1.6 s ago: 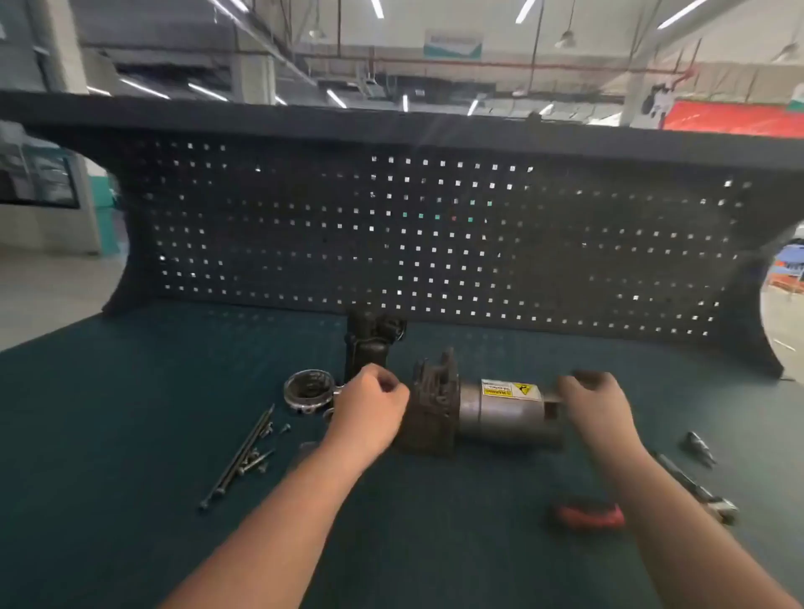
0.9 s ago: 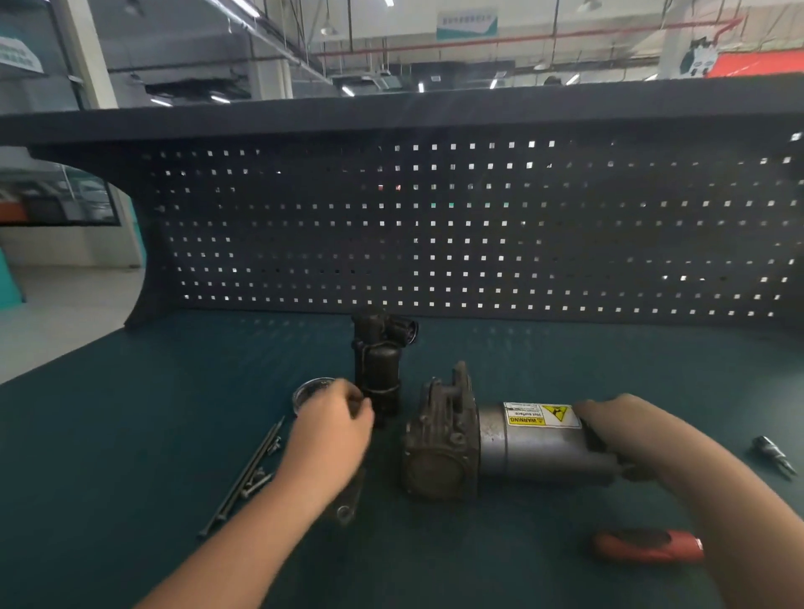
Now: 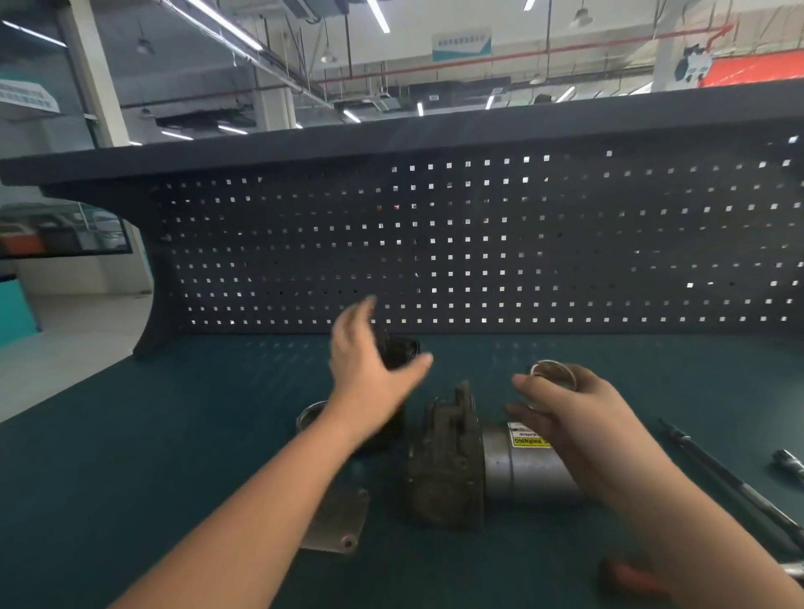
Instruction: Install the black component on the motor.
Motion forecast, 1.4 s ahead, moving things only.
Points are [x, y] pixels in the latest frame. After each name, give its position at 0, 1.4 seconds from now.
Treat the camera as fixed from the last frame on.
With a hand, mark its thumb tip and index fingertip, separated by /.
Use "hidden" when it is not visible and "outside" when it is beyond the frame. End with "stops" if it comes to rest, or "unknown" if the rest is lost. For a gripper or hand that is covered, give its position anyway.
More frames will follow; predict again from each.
black plastic housing: [394, 377] [444, 376]
metal coil spring: [553, 379] [496, 346]
left hand: [434, 358]/[374, 292] [412, 360]/[477, 354]
right hand: [510, 378]/[522, 378] [527, 365]/[491, 296]

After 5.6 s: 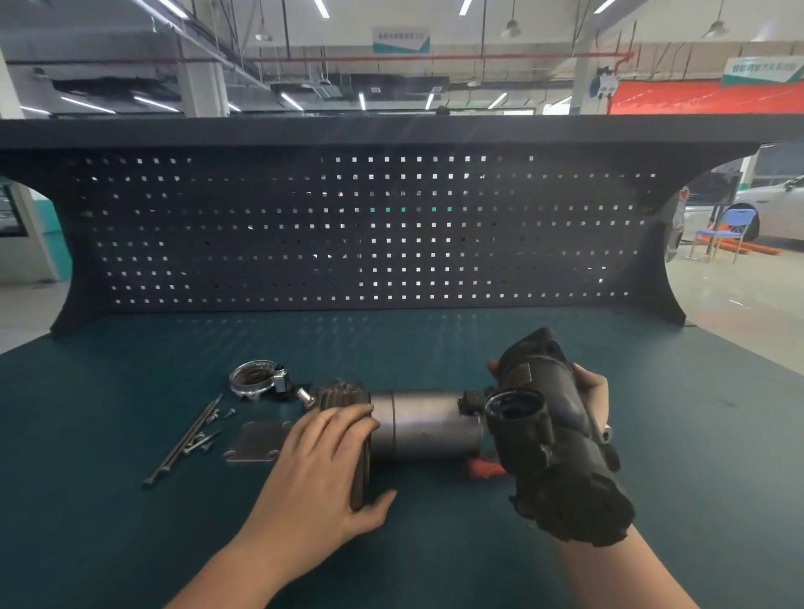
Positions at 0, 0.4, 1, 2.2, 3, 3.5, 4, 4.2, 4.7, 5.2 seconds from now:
black plastic housing: hidden hidden [499, 445] [436, 469] [415, 391] [432, 431] [414, 458] [417, 463] [403, 471] [397, 461]
silver motor with cast base: [396, 427] [391, 426] [378, 424] [321, 409] [321, 409] [321, 409] [369, 414] [369, 412] [361, 413] [352, 407]
metal coil spring: hidden hidden hidden [418, 386] [408, 395] [403, 400] [374, 446] [365, 460] hidden hidden
left hand: [391, 498]/[369, 434] [390, 499]/[364, 418] [362, 455]/[340, 384] [460, 402]/[433, 350] [347, 335]/[361, 346] [443, 418]/[396, 351] [419, 475]/[365, 394] [409, 464]/[323, 387] [401, 527]/[339, 394] [379, 488]/[321, 385]

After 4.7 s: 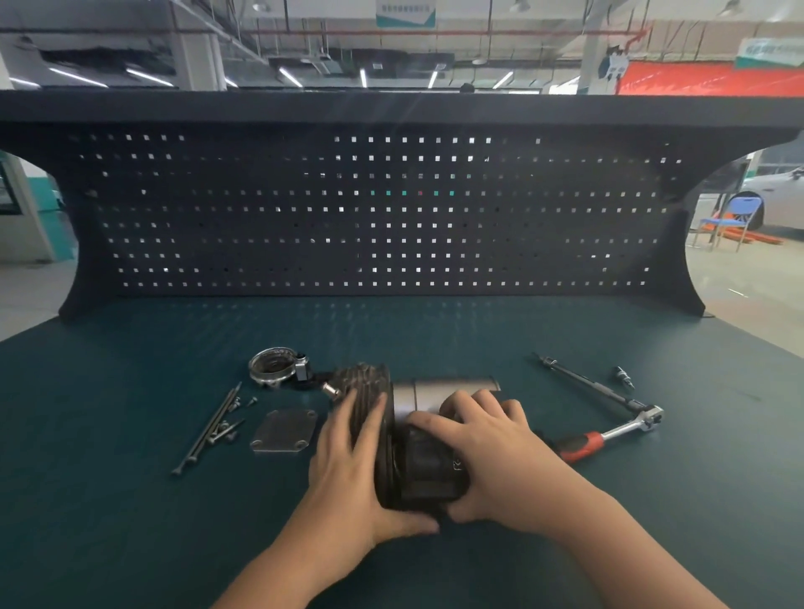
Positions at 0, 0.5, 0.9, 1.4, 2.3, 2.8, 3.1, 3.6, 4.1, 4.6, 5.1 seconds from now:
black plastic housing: [440, 465] [432, 453] [455, 450] [461, 453] [502, 426] [429, 430] [440, 429] [443, 428] [429, 418] [411, 398] [427, 369]
silver motor with cast base: [402, 407] [389, 399] [402, 397] [408, 401] [414, 384] [366, 379] [370, 385] [377, 388] [367, 378] [349, 371] [351, 367]
metal coil spring: hidden hidden hidden hidden hidden [436, 509] [436, 509] [483, 537] [337, 354] [302, 331] [351, 269]
left hand: [440, 521]/[375, 386] [414, 481]/[354, 376] [418, 468]/[371, 376] [409, 432]/[344, 388] [432, 432]/[358, 409] [390, 426]/[340, 355] [459, 495]/[403, 376] [512, 573]/[459, 545] [333, 345]/[358, 349] [294, 319]/[323, 308] [353, 252]/[380, 276]
right hand: [443, 508]/[406, 414] [434, 496]/[393, 399] [422, 506]/[455, 363] [492, 405]/[489, 422] [481, 333]/[485, 341] [389, 311]/[413, 314] [394, 312]/[416, 311] [392, 311]/[419, 322] [364, 308]/[392, 308] [329, 308]/[355, 287] [399, 308]/[414, 269]

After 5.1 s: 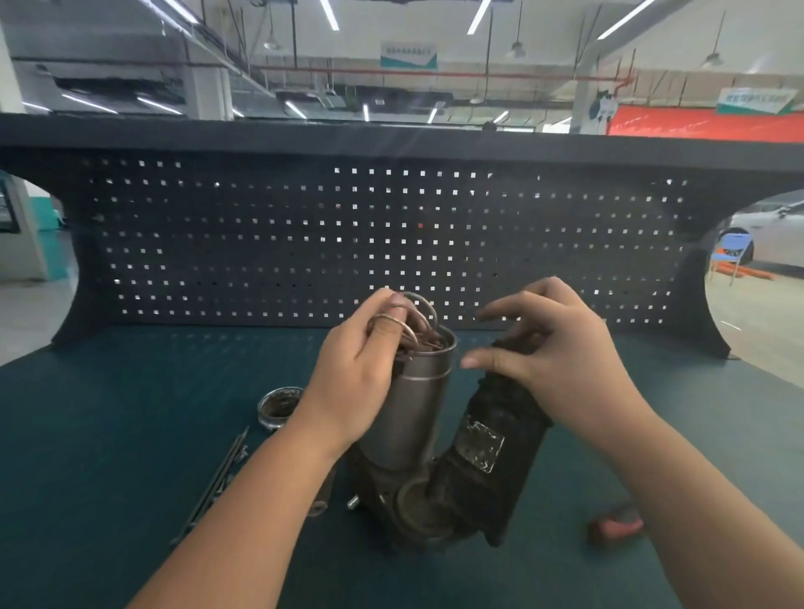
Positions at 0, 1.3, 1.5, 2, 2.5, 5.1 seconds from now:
black plastic housing: [492, 442] [455, 422] [455, 423] [461, 442] [451, 446] hidden
silver motor with cast base: [404, 439] [400, 470] [398, 472] [394, 482] [385, 482] [404, 466]
metal coil spring: [404, 321] [426, 382] [429, 373] [419, 358] [419, 369] [446, 486]
left hand: [402, 301]/[429, 326] [449, 373]/[456, 310] [446, 377]/[451, 339] [458, 354]/[466, 377] [462, 363]/[455, 376] [418, 360]/[448, 354]
right hand: [460, 369]/[469, 320] [511, 425]/[515, 424] [509, 431]/[512, 429] [572, 470]/[527, 463] [522, 483]/[493, 508] unknown

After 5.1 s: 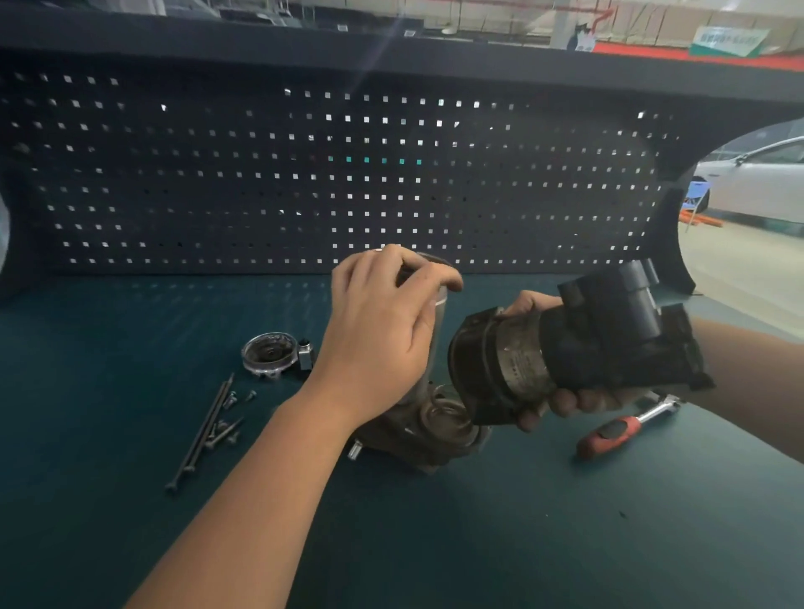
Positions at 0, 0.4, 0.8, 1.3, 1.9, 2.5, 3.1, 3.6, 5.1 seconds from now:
black plastic housing: hidden hidden hidden [493, 348] [473, 360] [472, 361] [529, 338] [494, 339] [477, 359]
silver motor with cast base: [412, 396] [413, 405] [419, 407] [420, 401] [400, 409] [407, 418] [413, 411] [412, 412] [396, 401]
left hand: [425, 288]/[454, 282] [502, 348]/[485, 275] [521, 396]/[493, 235] [513, 354]/[480, 240] [444, 309]/[441, 245] [476, 324]/[432, 265] [480, 315]/[455, 271] [485, 316]/[455, 253] [445, 324]/[456, 252]

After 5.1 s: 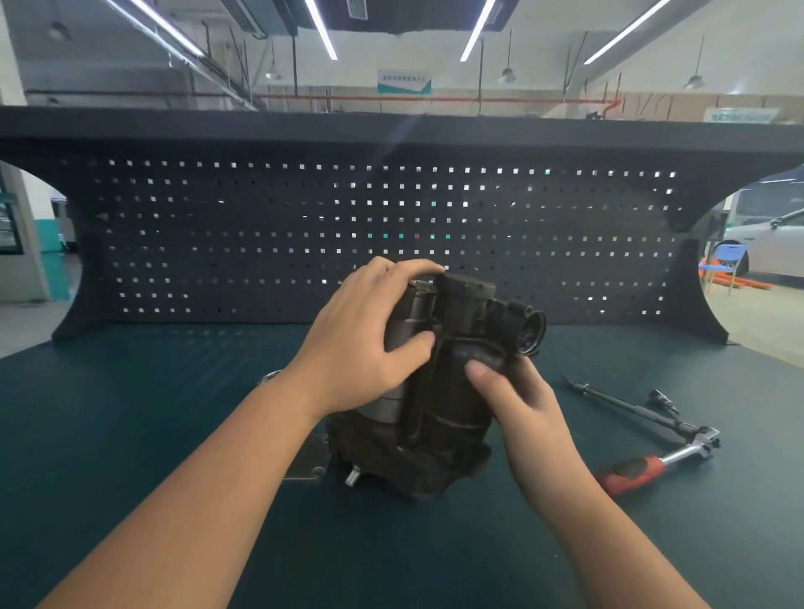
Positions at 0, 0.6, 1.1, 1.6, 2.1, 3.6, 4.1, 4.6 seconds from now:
black plastic housing: [465, 370] [458, 373] [457, 375] [484, 366] [462, 374] [453, 378] [438, 384] [421, 378]
silver motor with cast base: [384, 408] [379, 412] [385, 407] [399, 397] [383, 405] [375, 412] [380, 406] [371, 379]
left hand: [430, 331]/[442, 270] [463, 332]/[426, 250] [432, 289]/[424, 272] [421, 286]/[425, 269] [415, 287]/[427, 268] [476, 309]/[458, 231] [429, 310]/[459, 284] [437, 389]/[360, 318]
right hand: [460, 374]/[457, 348] [411, 387]/[469, 330] [434, 385]/[453, 343] [441, 351]/[499, 329] [427, 376]/[460, 307] [426, 411]/[459, 332] [542, 306]/[518, 255] [439, 278]/[427, 301]

